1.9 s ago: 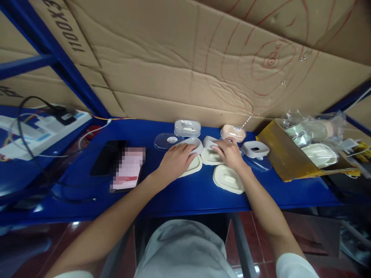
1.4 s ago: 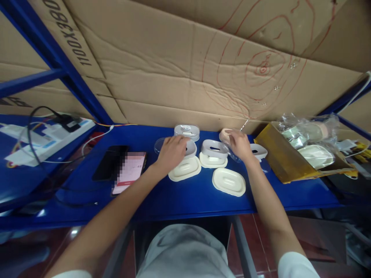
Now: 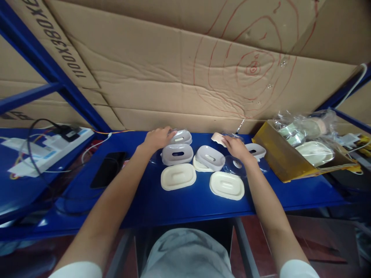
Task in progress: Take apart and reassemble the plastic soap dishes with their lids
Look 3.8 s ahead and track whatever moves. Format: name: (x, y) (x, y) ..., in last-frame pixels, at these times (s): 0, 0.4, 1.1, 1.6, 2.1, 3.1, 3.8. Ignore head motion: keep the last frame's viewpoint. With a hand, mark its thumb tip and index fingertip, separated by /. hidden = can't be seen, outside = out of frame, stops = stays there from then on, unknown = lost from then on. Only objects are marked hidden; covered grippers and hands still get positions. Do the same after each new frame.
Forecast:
grey slotted soap dish insert: (177, 154) (177, 154) (177, 154) (177, 154) (177, 154) (172, 184) (165, 158)
grey slotted soap dish insert: (210, 158) (210, 158) (210, 158) (210, 158) (206, 149) stops
grey slotted soap dish insert: (181, 138) (182, 138) (186, 138) (199, 141) (193, 136) stops
pink slotted soap dish insert: (220, 140) (219, 137) (218, 136) (233, 135) (239, 137) stops
cream soap dish base: (179, 177) (179, 177) (179, 177) (179, 177) (185, 177) (171, 195) hidden
clear lid with sticker: (156, 155) (156, 155) (156, 155) (156, 155) (156, 155) (156, 155) (163, 159)
clear lid with sticker: (166, 134) (164, 136) (161, 140) stops
left hand: (175, 133)/(171, 133) (180, 138)/(180, 134) (190, 138)/(187, 133) (192, 147)/(206, 142) (183, 187)/(187, 176) (175, 201)/(169, 181) (159, 178)/(169, 163)
right hand: (223, 141)/(221, 139) (223, 139)/(220, 138) (222, 138)/(220, 136) (231, 139)/(225, 136) (220, 155)/(207, 149) (188, 195)/(182, 197) (193, 182)/(187, 184)

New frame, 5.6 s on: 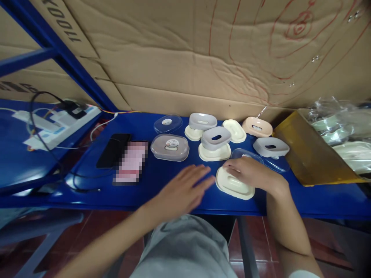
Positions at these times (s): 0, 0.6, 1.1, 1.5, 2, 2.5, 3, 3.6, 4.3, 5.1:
grey slotted soap dish insert: (216, 138) (213, 142) (209, 152) (209, 162) (213, 179) (214, 178) (212, 179) (225, 153) (239, 152) (239, 152)
grey slotted soap dish insert: (203, 121) (203, 121) (203, 121) (203, 121) (203, 121) (203, 121) (203, 121) (203, 121) (203, 157) (199, 190)
cream soap dish base: (214, 152) (214, 152) (200, 162) hidden hidden hidden hidden hidden hidden hidden
cream soap dish base: (234, 182) (194, 180) (179, 172) (172, 166) (169, 166) (169, 166) (169, 166) (169, 166) (165, 166) (159, 173)
clear lid with sticker: (246, 158) (246, 158) (246, 158) (246, 158) (246, 158) (213, 174) (210, 176) (224, 150) (240, 149) (240, 149)
clear lid with sticker: (168, 124) (168, 124) (168, 124) (168, 124) (168, 124) (168, 124) (168, 124) (168, 124) (168, 124) (178, 126)
left hand: (200, 190)/(215, 178) (184, 196)/(190, 192) (169, 187)/(174, 183) (180, 186)/(187, 176) (206, 195)/(211, 192) (203, 191)/(206, 172) (204, 192)/(202, 166) (202, 191)/(204, 170) (174, 180)/(179, 169) (197, 210)/(202, 199)
right hand: (228, 168)/(224, 172) (213, 157)/(208, 154) (208, 166)/(204, 154) (212, 177)/(203, 170) (227, 195)/(220, 178) (234, 190)/(227, 173) (221, 193)/(208, 181) (225, 162)/(222, 150) (209, 169)/(202, 167) (186, 139)/(180, 129)

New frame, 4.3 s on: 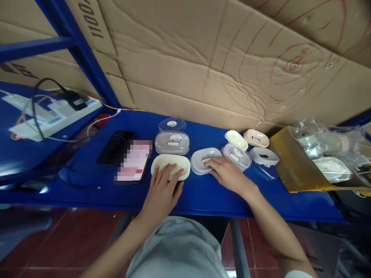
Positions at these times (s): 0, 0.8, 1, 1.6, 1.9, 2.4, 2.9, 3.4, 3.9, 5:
grey slotted soap dish insert: (206, 161) (203, 191) (202, 191) (200, 185) (201, 186) (201, 184) (202, 183) (209, 142) stops
grey slotted soap dish insert: (264, 157) (264, 157) (264, 157) (264, 157) (264, 157) (264, 157) (264, 157) (264, 157) (264, 157) (257, 182)
cream soap dish base: (170, 167) (165, 173) (165, 173) (165, 173) (165, 173) (165, 173) (165, 173) (162, 174) (213, 195) (192, 170)
clear lid with sticker: (172, 124) (183, 130) (204, 150) (200, 179) (202, 182) (202, 180) (202, 179) (210, 138) stops
clear lid with sticker: (267, 171) (267, 171) (267, 171) (267, 171) (267, 171) (267, 171) (267, 171) (267, 171) hidden (271, 180)
left hand: (179, 181)/(184, 171) (201, 210)/(206, 200) (198, 205)/(203, 200) (198, 198)/(198, 179) (195, 196)/(196, 177) (193, 194)/(194, 174) (193, 193)/(195, 175) (182, 191)/(185, 177) (206, 214)/(223, 210) (203, 195)/(208, 181)
right hand: (211, 172)/(205, 170) (189, 143)/(184, 133) (201, 160)/(204, 152) (198, 201)/(198, 179) (200, 202)/(197, 179) (200, 199)/(195, 180) (202, 195)/(199, 180) (217, 162)/(219, 143) (236, 140)/(237, 139) (248, 192)/(250, 182)

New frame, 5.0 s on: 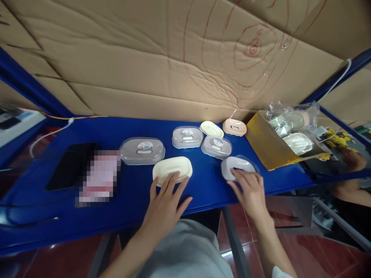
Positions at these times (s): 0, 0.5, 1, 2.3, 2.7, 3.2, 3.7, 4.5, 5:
grey slotted soap dish insert: (217, 148) (217, 148) (217, 148) (217, 148) (217, 148) (217, 148) (217, 148) (217, 148) (218, 158)
grey slotted soap dish insert: (237, 168) (208, 174) (176, 181) (182, 192) (183, 191) (183, 192) (184, 189) (180, 157) (180, 156)
cream soap dish base: (172, 171) (176, 175) (176, 190) hidden hidden hidden hidden hidden hidden
cream soap dish base: (212, 130) (212, 130) (212, 130) (212, 130) (212, 130) (212, 130) (212, 130) (214, 129) (245, 155)
clear lid with sticker: (217, 144) (217, 144) (217, 144) (217, 144) (217, 144) (217, 144) (217, 144) (217, 144) (219, 154)
clear lid with sticker: (248, 164) (242, 171) (242, 171) (179, 189) (181, 186) (181, 189) (183, 186) (179, 153) (179, 152)
left hand: (187, 194)/(190, 178) (172, 195)/(179, 186) (171, 195)/(171, 179) (179, 206)/(174, 175) (179, 207)/(175, 176) (177, 208)/(178, 180) (173, 203)/(181, 192) (184, 183)/(188, 165) (230, 185)/(231, 166)
right hand: (231, 179)/(231, 169) (202, 187)/(200, 175) (193, 191)/(180, 183) (186, 209)/(179, 186) (190, 208)/(188, 182) (190, 210)/(187, 187) (196, 203)/(191, 192) (224, 136)/(219, 137) (246, 166)/(243, 164)

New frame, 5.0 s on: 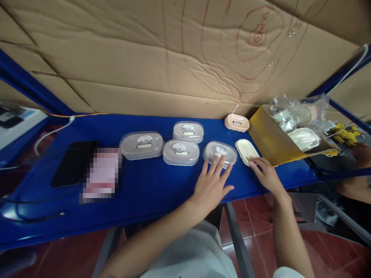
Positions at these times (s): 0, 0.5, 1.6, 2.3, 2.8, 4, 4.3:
grey slotted soap dish insert: (220, 155) (214, 148) stops
pink slotted soap dish insert: (237, 123) (237, 123) (202, 181) (203, 182) (185, 183) stops
cream soap dish base: (248, 152) (187, 186) (171, 179) (178, 190) hidden hidden hidden
clear lid with sticker: (220, 151) (215, 144) stops
clear lid with sticker: hidden hidden (232, 127) (232, 127) (232, 127) (241, 147) (233, 184)
left hand: (232, 182)/(232, 164) (198, 203)/(204, 193) (172, 194)/(177, 186) (182, 201)/(180, 183) (178, 201)/(179, 186) (175, 203)/(182, 195) (173, 202)/(178, 196)
right hand: (249, 164)/(246, 161) (229, 179)/(222, 171) (213, 203)/(209, 190) (212, 199)/(207, 192) (200, 197)/(189, 193) (237, 151)/(240, 143) (233, 201)/(233, 183)

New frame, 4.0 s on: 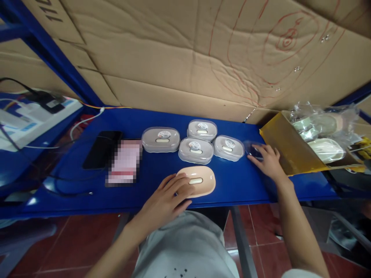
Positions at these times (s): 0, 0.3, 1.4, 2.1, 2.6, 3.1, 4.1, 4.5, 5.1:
pink slotted soap dish insert: (196, 181) (196, 182) (196, 180) (196, 182) (197, 179) (222, 176) (244, 164) stops
clear lid with sticker: (162, 137) (162, 137) (162, 137) (162, 137) (162, 137) (162, 137) (166, 123) (168, 117) (163, 117)
clear lid with sticker: (229, 145) (229, 145) (229, 145) (229, 145) (229, 145) (229, 145) (229, 145) (234, 131) (251, 130)
clear lid with sticker: (202, 127) (202, 127) (202, 127) (202, 127) (202, 127) (202, 127) (202, 127) (202, 127) (223, 122)
clear lid with sticker: (255, 151) (245, 187) (196, 177) (196, 180) (197, 176) (223, 173) (259, 162) (273, 157) (273, 157)
left hand: (187, 198)/(195, 191) (187, 197)/(192, 192) (189, 199)/(190, 192) (193, 196)/(190, 193) (194, 191)/(199, 180) (191, 191)/(196, 169) unknown
right hand: (250, 155)/(253, 147) (243, 205)/(245, 186) (208, 197)/(202, 192) (204, 197)/(202, 185) (205, 194)/(204, 176) (229, 190)/(231, 176) (233, 131)/(231, 127) (223, 123)/(219, 119) (219, 120)/(217, 122)

